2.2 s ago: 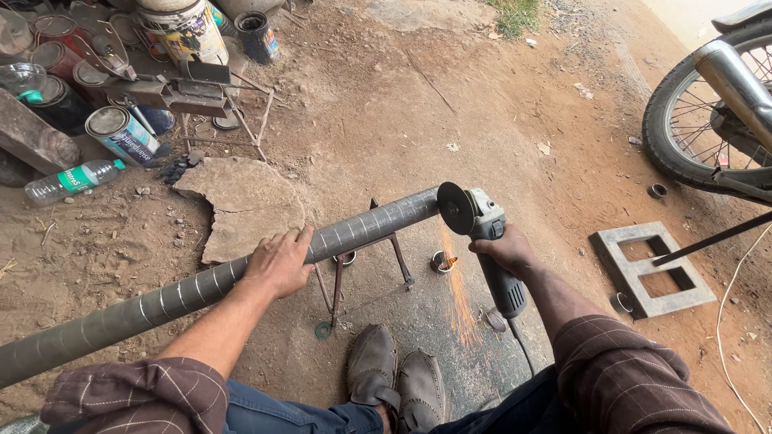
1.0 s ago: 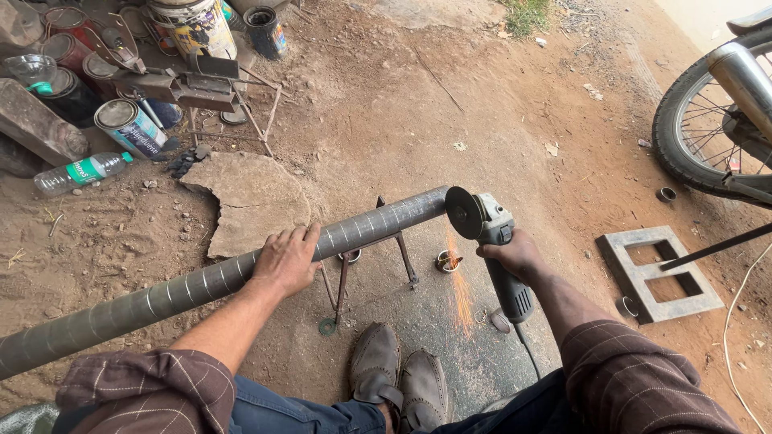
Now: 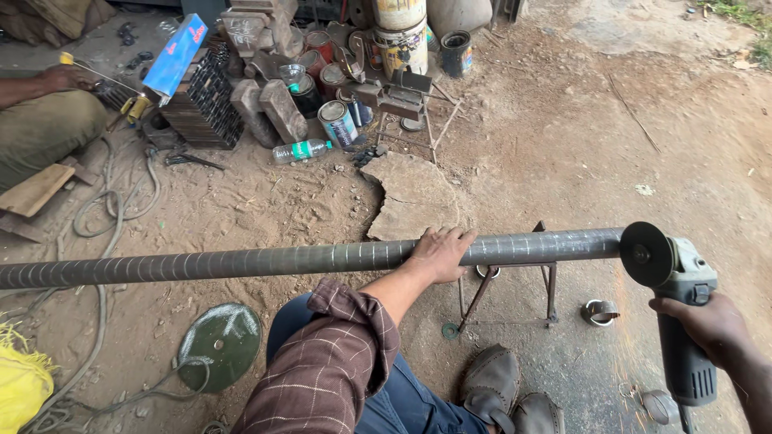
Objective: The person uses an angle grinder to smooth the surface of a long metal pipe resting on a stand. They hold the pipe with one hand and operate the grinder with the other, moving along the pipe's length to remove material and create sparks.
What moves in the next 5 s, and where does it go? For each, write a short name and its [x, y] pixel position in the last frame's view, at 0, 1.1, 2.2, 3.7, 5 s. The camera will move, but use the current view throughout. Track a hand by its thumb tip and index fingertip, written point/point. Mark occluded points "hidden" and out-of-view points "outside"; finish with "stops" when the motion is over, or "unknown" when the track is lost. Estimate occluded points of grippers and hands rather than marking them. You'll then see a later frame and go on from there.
angle grinder with green disc: [682, 307] [688, 296] [679, 308] [684, 334] [592, 292]
long metal pipe with chalk marks: [316, 259] [287, 261] [284, 259] [290, 259] [320, 265]
left hand: [464, 273]/[473, 227] [463, 277]/[473, 231] [463, 276]/[474, 229] [462, 274]/[473, 227] [538, 284]/[519, 238]
right hand: [654, 309]/[671, 307] [721, 267]/[671, 287] [654, 292]/[666, 296] [655, 323]/[672, 326] [597, 267]/[583, 275]

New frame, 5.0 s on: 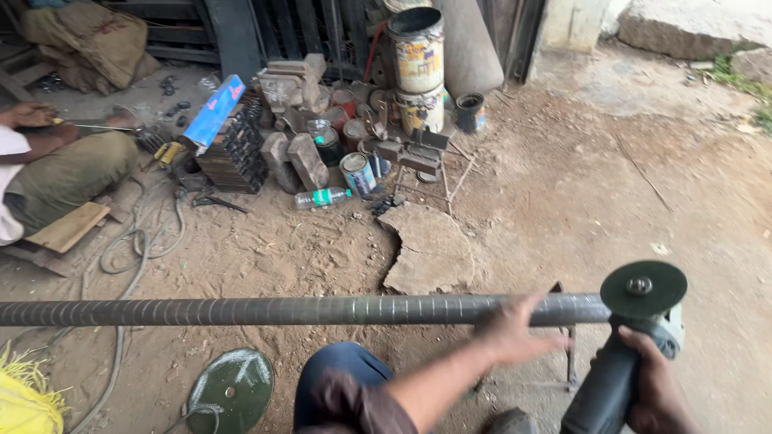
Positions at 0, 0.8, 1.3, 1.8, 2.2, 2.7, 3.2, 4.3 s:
angle grinder with green disc: [621, 359] [623, 331] [594, 344] [607, 357] stops
right hand: [626, 333]/[611, 340] [590, 334]/[581, 330] [586, 342]/[575, 354] [601, 346]/[592, 364] [600, 347]/[590, 362] [600, 346]/[589, 363] [597, 347]/[587, 361] [600, 339]/[583, 357]

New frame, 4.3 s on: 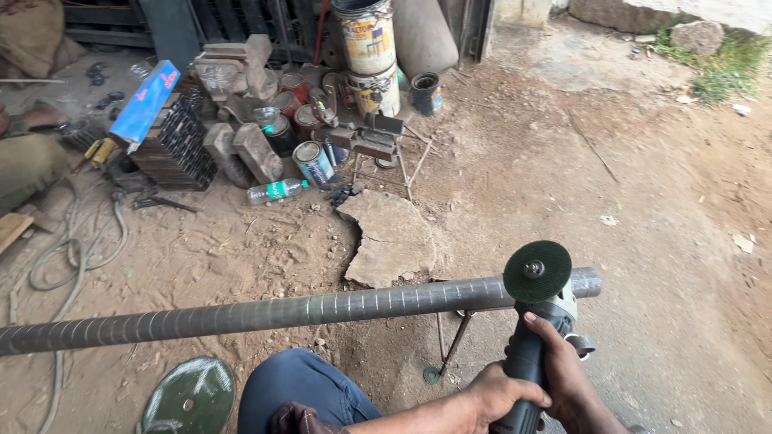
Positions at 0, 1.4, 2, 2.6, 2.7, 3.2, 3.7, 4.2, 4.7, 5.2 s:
angle grinder with green disc: [534, 332] [542, 311] [547, 314] [543, 313] [544, 313] [545, 313] [542, 321] stops
left hand: [543, 399]/[541, 388] [544, 398]/[532, 370] [545, 405]/[530, 381] [545, 404]/[532, 378] [545, 404]/[532, 376] [544, 405]/[532, 384] [541, 407]/[531, 381] [542, 410]/[532, 381] stops
right hand: [530, 316]/[517, 335] [577, 305]/[528, 303] [586, 307]/[530, 307] [575, 308]/[537, 307] [576, 308]/[538, 306] [578, 305]/[532, 303] [591, 313]/[531, 306] [592, 314]/[532, 303] [592, 317]/[533, 309] [587, 314]/[529, 310]

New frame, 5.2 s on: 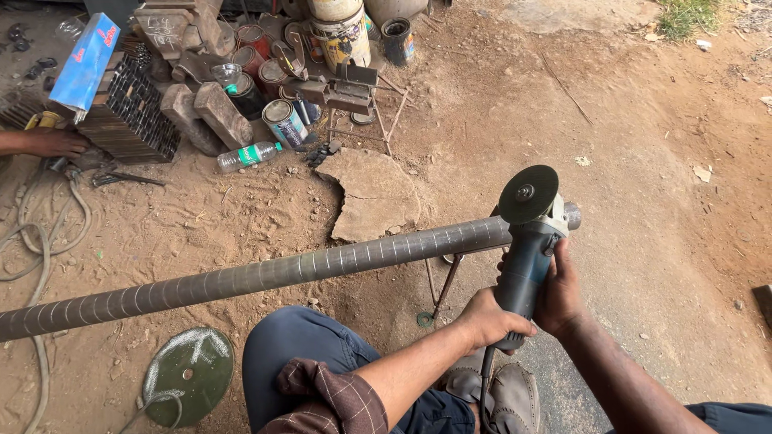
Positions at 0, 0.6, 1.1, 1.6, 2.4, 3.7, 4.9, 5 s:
angle grinder with green disc: [528, 253] [524, 258] [520, 255] [518, 256] [503, 250] [500, 246] stops
left hand: [534, 333]/[522, 312] [532, 335]/[518, 312] [528, 329]/[505, 308] [523, 330]/[496, 304] [512, 323]/[484, 298] [515, 315]/[494, 297] stops
right hand: [570, 240]/[515, 244] [558, 243]/[508, 253] [523, 250]/[509, 255] [500, 265]/[512, 256] [487, 270]/[505, 254] [543, 252]/[558, 268] [545, 232]/[544, 235] [507, 249]/[512, 247]

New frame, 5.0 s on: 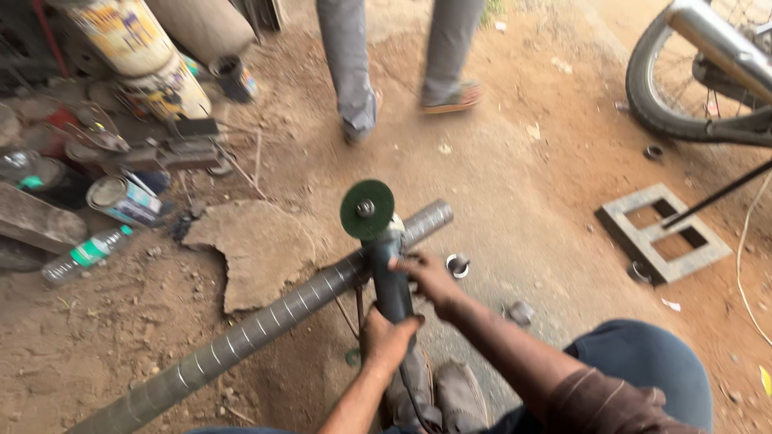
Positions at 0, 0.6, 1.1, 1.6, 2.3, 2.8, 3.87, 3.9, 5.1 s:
angle grinder with green disc: [385, 260] [384, 254] [397, 254] [403, 256] [398, 261] [399, 264] [407, 259] stops
left hand: [421, 321]/[398, 310] [457, 336]/[439, 294] [453, 360]/[437, 324] [352, 300]/[345, 303] [322, 304]/[303, 275] [324, 303]/[307, 281] [305, 277]/[301, 278] stops
right hand: [396, 261]/[402, 254] [380, 272]/[385, 267] [394, 271]/[393, 273] [394, 270]/[397, 279] [386, 275]/[392, 279] [385, 276]/[392, 282] [395, 277]/[402, 279] stops

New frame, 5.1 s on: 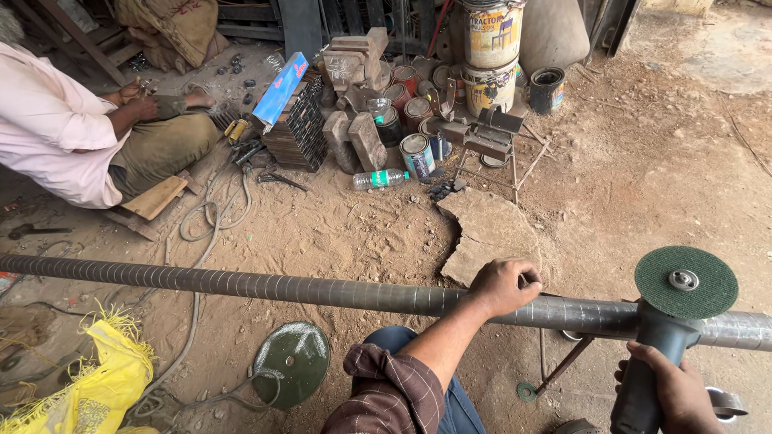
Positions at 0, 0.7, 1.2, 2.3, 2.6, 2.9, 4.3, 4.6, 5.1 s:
left hand: [535, 285]/[532, 285] [536, 285]/[533, 285] [537, 285]/[534, 284] [533, 279]/[538, 273] [533, 278]/[541, 272] [534, 281]/[539, 273] [528, 279]/[535, 279] stops

